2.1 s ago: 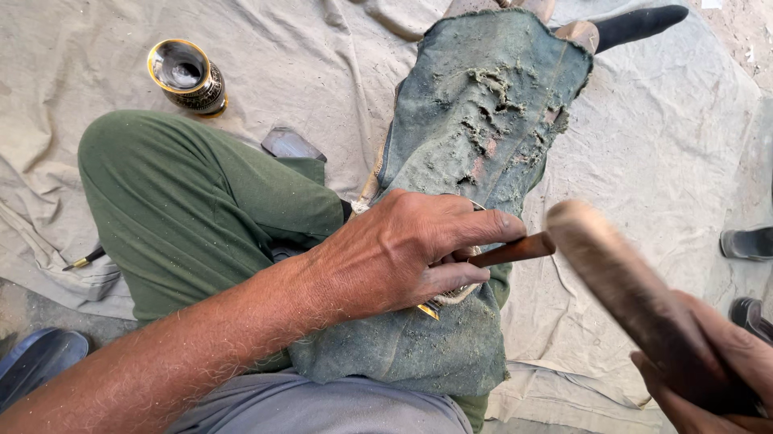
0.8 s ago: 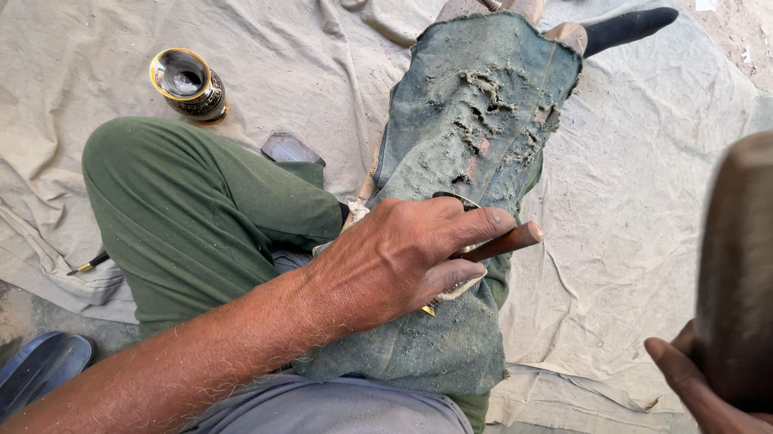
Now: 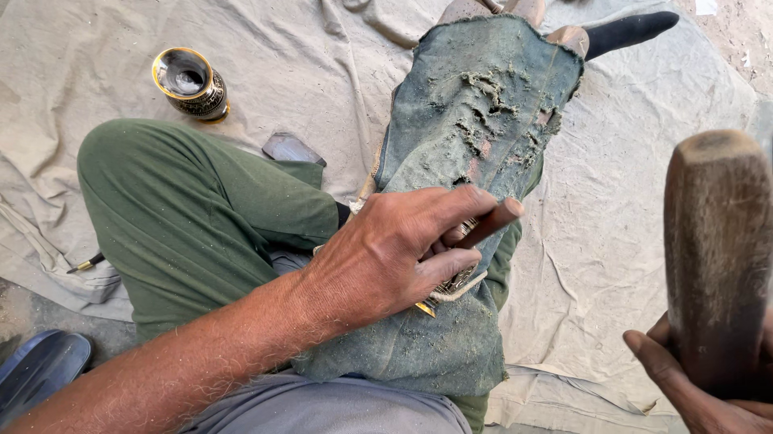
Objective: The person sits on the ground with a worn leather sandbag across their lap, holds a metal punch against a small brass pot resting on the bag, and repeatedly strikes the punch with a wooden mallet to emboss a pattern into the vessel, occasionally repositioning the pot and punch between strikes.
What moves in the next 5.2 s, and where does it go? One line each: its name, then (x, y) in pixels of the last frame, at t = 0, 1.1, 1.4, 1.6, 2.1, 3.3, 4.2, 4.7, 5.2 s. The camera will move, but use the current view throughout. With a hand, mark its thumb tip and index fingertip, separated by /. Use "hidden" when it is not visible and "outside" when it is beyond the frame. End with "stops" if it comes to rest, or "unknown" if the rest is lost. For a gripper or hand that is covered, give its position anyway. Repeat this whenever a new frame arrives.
dark wooden mallet stick: (717, 263) (727, 228) (740, 222) (742, 260) (691, 277) (714, 317) (713, 344) (638, 304) (659, 287)
brown metal punch: (486, 227) (498, 218) (495, 224) (504, 230) (508, 241) (520, 248) stops
left hand: (482, 266)/(507, 205) (483, 262)/(504, 199) (484, 264)/(510, 199) (485, 270)/(530, 207) (485, 272)/(529, 221) (499, 270)/(537, 232) (498, 275)/(550, 223) (493, 275)/(541, 228) (494, 273)/(536, 231)
right hand: (638, 344)/(660, 349) (658, 318)/(691, 333) (659, 333)/(682, 320) (652, 326)/(678, 333) (614, 344)/(643, 308) (604, 343)/(637, 304) (619, 354)/(642, 315) (618, 353)/(643, 332) (624, 353)/(645, 321)

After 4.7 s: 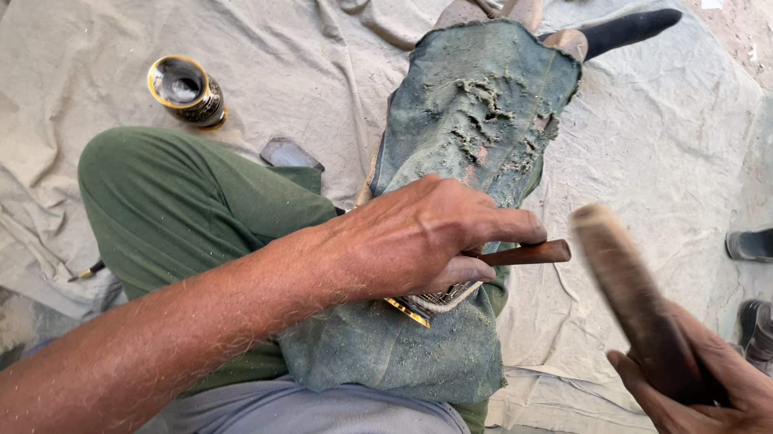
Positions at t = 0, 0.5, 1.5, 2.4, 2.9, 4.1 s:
dark wooden mallet stick: (640, 307) (661, 290) (612, 388) (605, 279) (659, 301) (584, 299)
brown metal punch: (522, 254) (521, 252) (365, 192) (498, 253) (506, 217) (515, 257)
left hand: (492, 282)/(539, 236) (492, 280)/(534, 238) (382, 222)/(380, 166) (473, 283)/(518, 236) (492, 257)/(529, 189) (485, 278)/(538, 236)
right hand: (619, 357)/(644, 336) (625, 357)/(647, 324) (496, 336)/(530, 337) (608, 320)/(632, 287) (584, 317)/(611, 285) (562, 348)/(579, 324)

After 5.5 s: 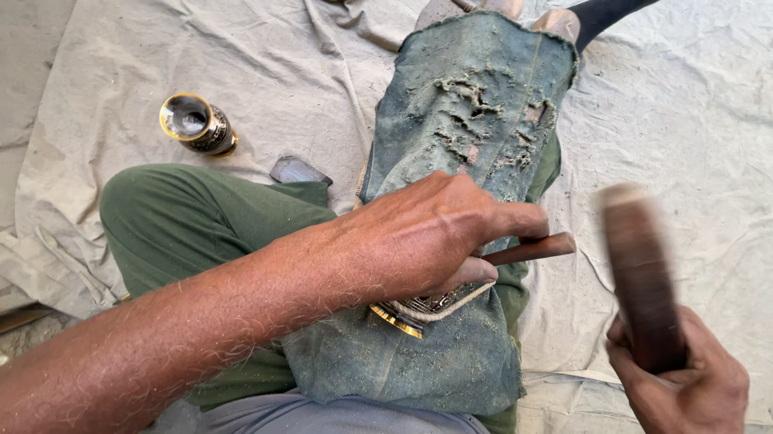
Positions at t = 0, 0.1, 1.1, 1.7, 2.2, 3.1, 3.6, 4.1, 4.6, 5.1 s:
dark wooden mallet stick: (643, 280) (662, 274) (726, 283) (745, 288) (685, 274) (753, 264) (700, 265) (764, 310) (761, 265) (712, 263)
left hand: (492, 282)/(546, 230) (499, 290)/(554, 230) (498, 290)/(544, 229) (501, 292)/(551, 230) (501, 289)/(549, 228) (498, 287)/(553, 223) (502, 285)/(553, 218) (502, 283)/(557, 217) (499, 284)/(547, 225) (500, 283)/(550, 220)
right hand: (612, 344)/(629, 317) (612, 344)/(628, 315) (623, 336)/(644, 301) (644, 332)/(669, 297) (649, 342)/(668, 312) (651, 332)/(677, 302) (654, 336)/(675, 302) (664, 333)/(692, 294) (670, 337)/(697, 301) (691, 332)/(715, 296)

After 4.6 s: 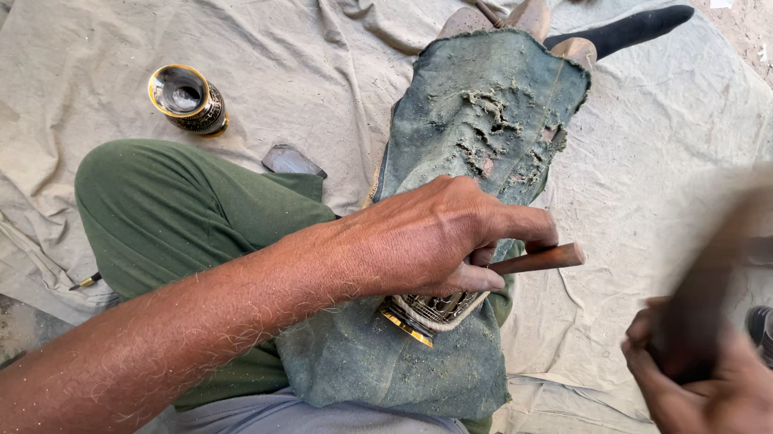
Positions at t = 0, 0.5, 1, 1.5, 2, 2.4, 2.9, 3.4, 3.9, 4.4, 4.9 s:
dark wooden mallet stick: (715, 289) (674, 284) (741, 309) (745, 322) (704, 327) (740, 392) (727, 355) (514, 326) (478, 325) (462, 326) (601, 375)
brown metal punch: (531, 262) (531, 261) (531, 257) (539, 266) (541, 278) (524, 254) (517, 250) (397, 237) (390, 280) (449, 279) (485, 304)
left hand: (499, 294)/(553, 242) (502, 294)/(558, 238) (499, 293)/(556, 237) (498, 303)/(573, 246) (501, 307)/(574, 254) (498, 294)/(546, 236) (490, 276)/(537, 228) (401, 276)/(416, 207) (388, 318)/(398, 258) (446, 313)/(471, 260) (456, 321)/(502, 290)
right hand: (631, 347)/(657, 317) (649, 344)/(672, 314) (654, 351)/(688, 322) (654, 363)/(681, 348) (669, 378)/(692, 353) (665, 373)/(690, 341) (661, 330)/(693, 314) (501, 374)/(517, 346) (505, 340)/(517, 320) (445, 381)/(481, 329) (495, 389)/(525, 374)

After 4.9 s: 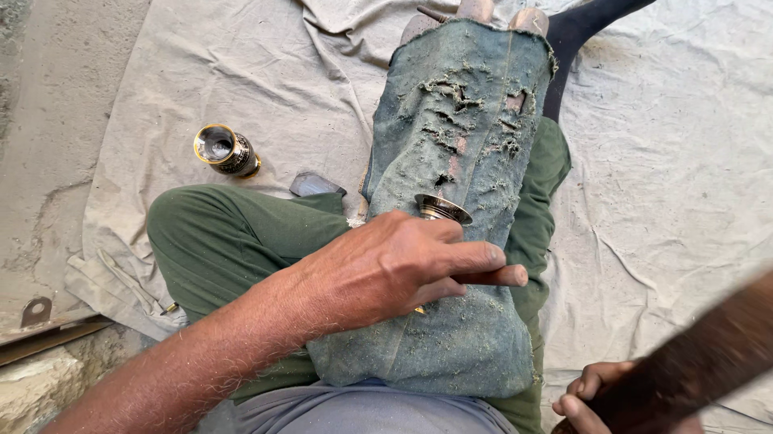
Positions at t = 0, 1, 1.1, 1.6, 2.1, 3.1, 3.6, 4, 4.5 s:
dark wooden mallet stick: (688, 362) (584, 341) (667, 342) (623, 347) (521, 333) (521, 333) (533, 329) (713, 306) (630, 185)
brown metal punch: (486, 276) (491, 281) (493, 282) (492, 284) (409, 234) (403, 205) (448, 209) (463, 212) (457, 211)
engraved black and brass pot: (429, 253) (429, 253) (429, 253) (429, 253) (429, 253) (442, 254) (434, 268) stops
left hand: (460, 297)/(499, 259) (460, 294)/(509, 264) (459, 293)/(513, 265) (458, 294)/(520, 269) (409, 262)/(422, 205) (411, 231)/(418, 200) (453, 250)/(456, 199) (469, 249)/(476, 183) (462, 241)/(457, 179)
right hand: (562, 389)/(595, 370) (573, 399)/(601, 377) (571, 395)/(600, 378) (570, 401)/(601, 372) (559, 368)/(566, 357) (512, 325)/(515, 312) (514, 385)/(544, 329) (606, 351)/(648, 290) (642, 265)/(664, 206)

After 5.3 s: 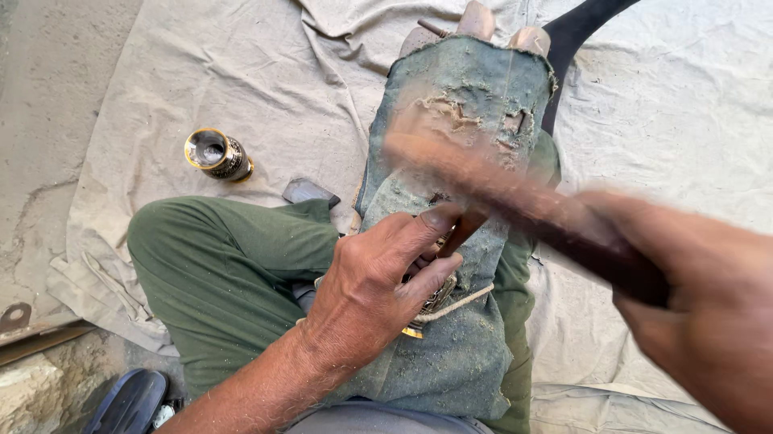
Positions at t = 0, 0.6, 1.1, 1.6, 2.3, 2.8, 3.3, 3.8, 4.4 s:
dark wooden mallet stick: (531, 207) (534, 208) (633, 250) (685, 264) (636, 296) (662, 319) (768, 331) outside (639, 245)
brown metal punch: (460, 235) (464, 242) (472, 246) (483, 250) (492, 259) (501, 263) (504, 272) (469, 229) (470, 237)
left hand: (456, 267)/(456, 209) (455, 275)/(460, 216) (459, 279)/(476, 216) (467, 282)/(492, 218) (469, 288)/(505, 232) (473, 296)/(513, 234) (478, 300)/(528, 247) (472, 276)/(475, 212) (470, 268)/(486, 210)
right hand: (600, 267)/(594, 214) (601, 270)/(606, 226) (655, 314)/(673, 272) (656, 330)/(678, 302) (661, 342)/(691, 324) (691, 368)/(715, 353) (691, 385)/(729, 346) (721, 340)/(712, 331) (681, 311)/(701, 271)

